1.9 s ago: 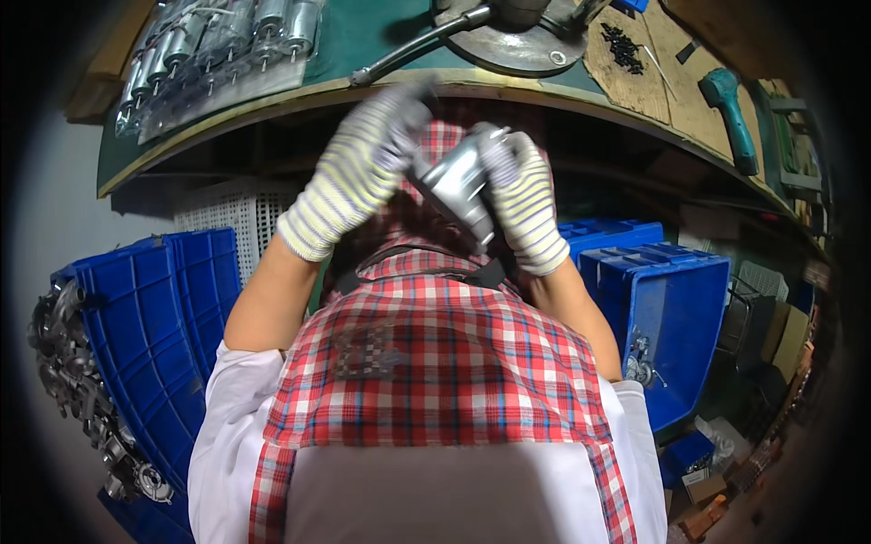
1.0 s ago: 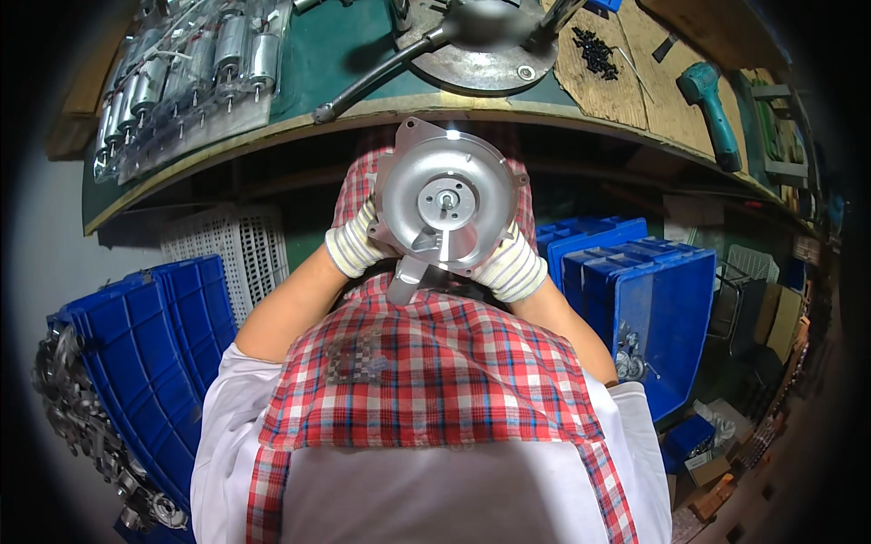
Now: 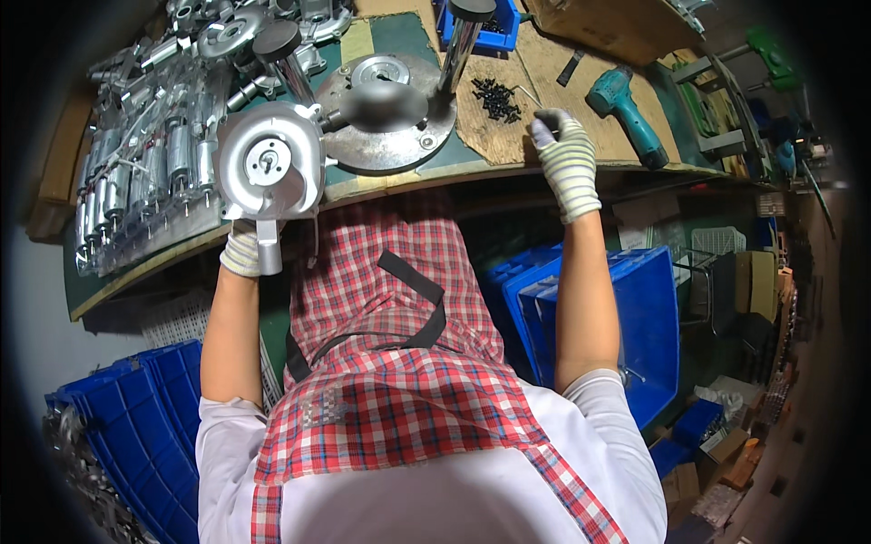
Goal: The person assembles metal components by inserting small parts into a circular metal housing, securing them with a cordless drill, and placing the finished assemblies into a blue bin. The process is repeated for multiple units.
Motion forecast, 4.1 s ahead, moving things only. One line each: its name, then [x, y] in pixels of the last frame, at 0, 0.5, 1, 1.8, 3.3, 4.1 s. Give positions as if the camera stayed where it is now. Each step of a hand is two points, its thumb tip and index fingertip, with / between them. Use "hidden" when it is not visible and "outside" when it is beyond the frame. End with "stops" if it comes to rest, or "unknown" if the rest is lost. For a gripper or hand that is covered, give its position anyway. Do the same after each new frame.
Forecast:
round metal housing with motor attached: [269, 162] [355, 228] [376, 249] [383, 243] [357, 236] [348, 235]
left hand: [289, 172]/[278, 135] [363, 249]/[354, 194] [385, 284]/[364, 213] [352, 242]/[372, 226] [335, 236]/[351, 215] [342, 256]/[328, 215]
right hand: [534, 122]/[538, 115] [526, 105]/[531, 101] [405, 243]/[407, 224] [492, 96]/[494, 83] [484, 85]/[492, 72] [494, 94]/[506, 80]

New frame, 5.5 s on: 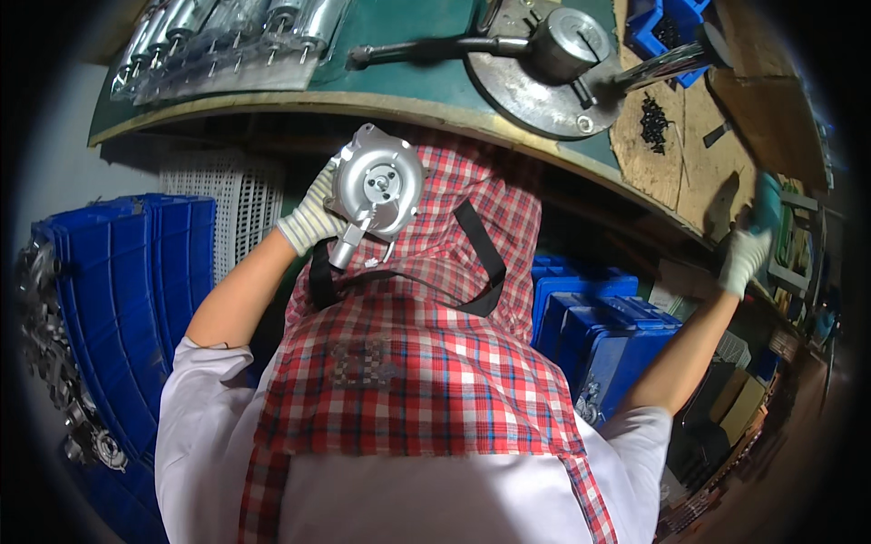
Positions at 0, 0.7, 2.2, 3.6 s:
teal cordless drill: [765, 204] [526, 282] [520, 285] [507, 297]
left hand: [348, 153]/[370, 155] [383, 192]/[387, 157] [388, 211]/[384, 164] [383, 208]/[383, 160]
right hand: [746, 208]/[759, 206] [500, 331]/[495, 298] [493, 326]/[488, 291] [502, 320]/[490, 291]

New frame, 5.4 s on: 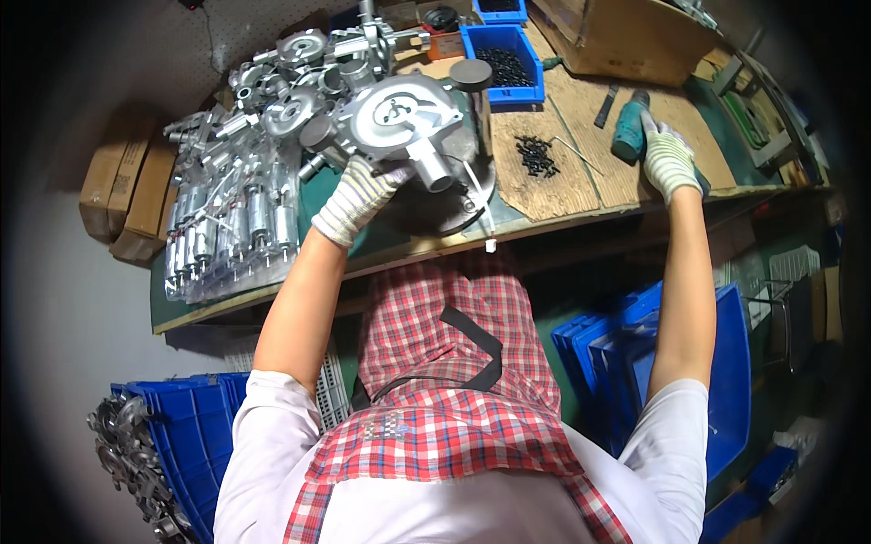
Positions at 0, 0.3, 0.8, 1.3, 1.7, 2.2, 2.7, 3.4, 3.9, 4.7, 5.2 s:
round metal housing with motor attached: [399, 114] [395, 113] [400, 110] [402, 110] [409, 106] [392, 113] [344, 118] stops
teal cordless drill: [633, 129] [643, 138] [643, 138] [643, 138] [643, 138] [643, 138] [639, 128] outside outside outside outside
steel fixture lever handle: hidden hidden hidden [371, 229] [421, 238] [482, 193] [473, 183] stops
left hand: [405, 168]/[408, 145] [387, 125]/[412, 115] [419, 161]/[434, 138] [440, 161]/[441, 139] [436, 166]/[437, 139] [414, 162]/[437, 139] [414, 201]/[381, 163] [465, 33]/outside [460, 29]/outside [403, 16]/outside [459, 8]/outside
right hand: [655, 138]/[645, 110] [452, 282]/[457, 268] [347, 259]/[352, 258] [345, 247]/[346, 221] [442, 271]/[436, 258] [571, 182]/[573, 141] [654, 155]/[661, 116] outside outside outside unknown

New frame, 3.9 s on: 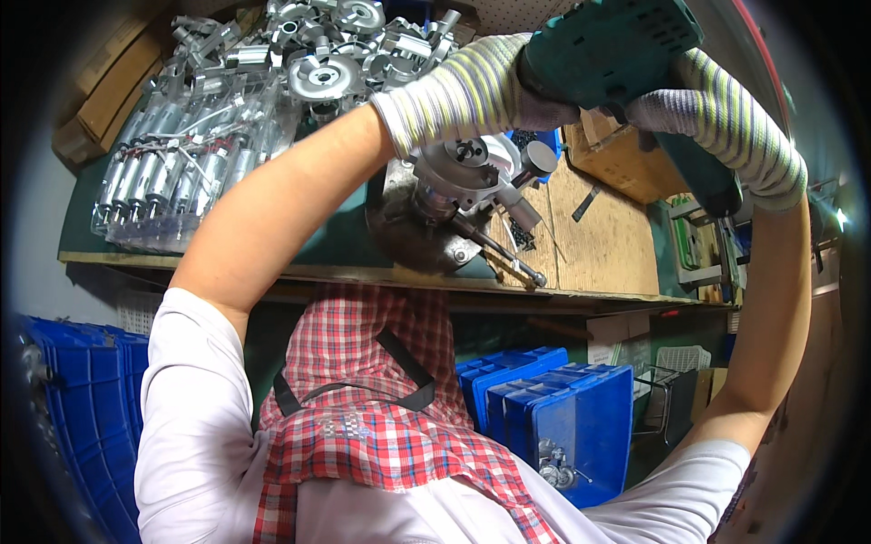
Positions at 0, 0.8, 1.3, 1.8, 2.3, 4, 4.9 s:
teal cordless drill: [615, 57] [547, 40] [598, 53] [578, 36] [565, 48] [582, 47] [566, 68]
left hand: [574, 132]/[564, 78] [556, 98]/[553, 51] [583, 114]/[587, 71] [585, 56]/[586, 18] [541, 72]/[556, 56] [592, 82]/[602, 23] [554, 112]/[570, 80]
right hand: [637, 110]/[632, 72] [689, 44]/[688, 60] [719, 46]/[716, 33] [592, 10]/[596, 14] [596, 31]/[587, 39] [641, 12]/outside [631, 62]/[622, 43]

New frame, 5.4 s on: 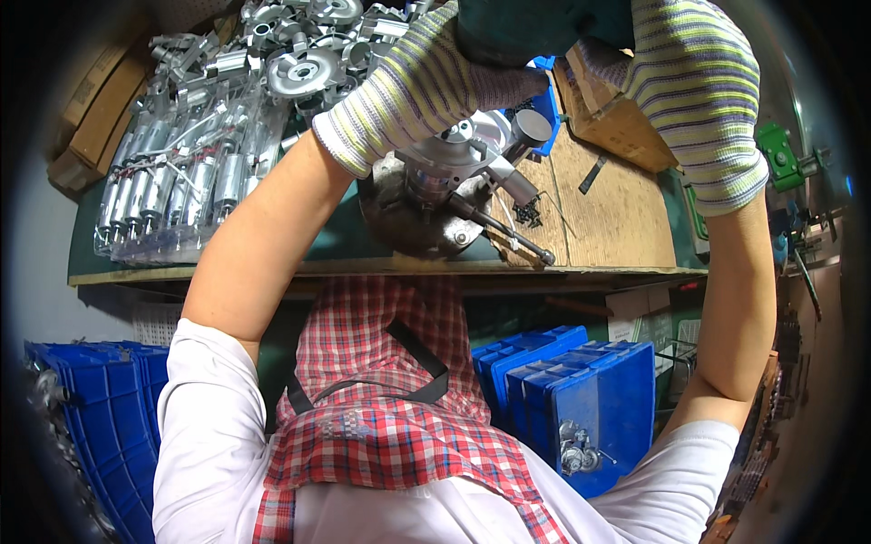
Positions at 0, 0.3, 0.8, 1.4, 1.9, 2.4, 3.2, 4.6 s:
round metal housing with motor attached: [456, 143] [456, 143] [456, 143] [456, 143] [456, 143] [456, 143] [452, 128] [607, 419]
teal cordless drill: [542, 27] [544, 30] [546, 31] [710, 179] [613, 198] [611, 199] [622, 221] [622, 221]
steel fixture lever handle: [509, 234] [509, 234] [509, 234] [489, 222] [479, 217] [427, 258] hidden hidden
left hand: [525, 90]/[517, 66] [527, 92]/[514, 65] [547, 98]/[535, 73] [605, 234]/[645, 193] [563, 282]/[549, 273] [463, 354]/[455, 342] [453, 198]/[438, 172] [329, 285]/[327, 243]
right hand: [613, 33]/outside [622, 16]/outside [625, 30]/outside [683, 208]/[702, 174] [614, 223]/[633, 192] [610, 226]/[630, 194] [363, 248]/[363, 235] [607, 407]/[613, 403]

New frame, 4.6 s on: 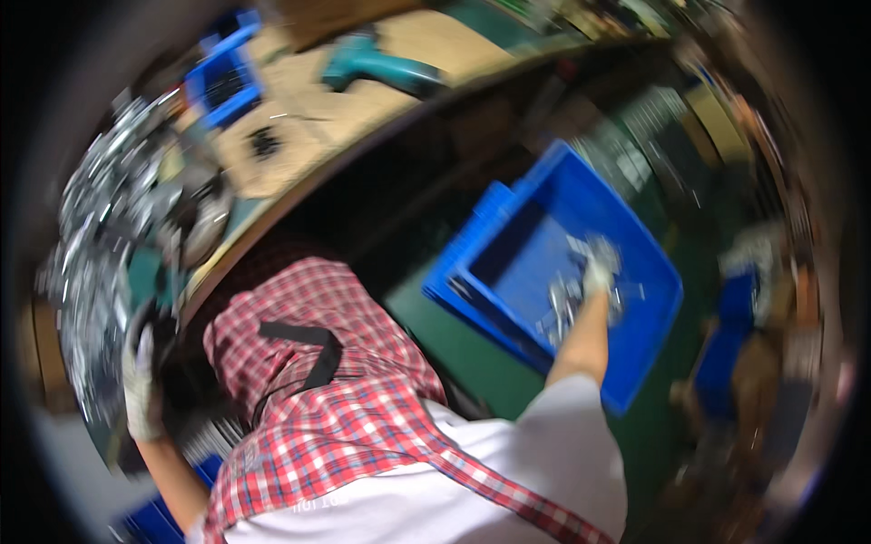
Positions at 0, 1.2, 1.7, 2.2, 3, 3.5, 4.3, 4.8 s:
silver cylindrical motor: hidden hidden [91, 343] [92, 349] [91, 346] [216, 254] [198, 278] [202, 339]
round metal housing: [95, 214] [95, 214] [95, 214] [95, 214] [95, 214] [95, 214] [134, 318] [219, 322]
left hand: [147, 328]/[153, 302] [93, 330]/[82, 335] [107, 347]/[87, 348] [99, 346]/[86, 345] [60, 356]/[80, 285] [105, 223]/[85, 208] [124, 353]/[131, 325] [218, 348]/[220, 324]
right hand: [590, 246]/[596, 238] [440, 173]/[437, 151] [323, 190]/[317, 176] [275, 220]/[267, 209] [142, 356]/[96, 279] [212, 291]/[229, 216] [196, 302]/[207, 221] [219, 364]/[192, 309]

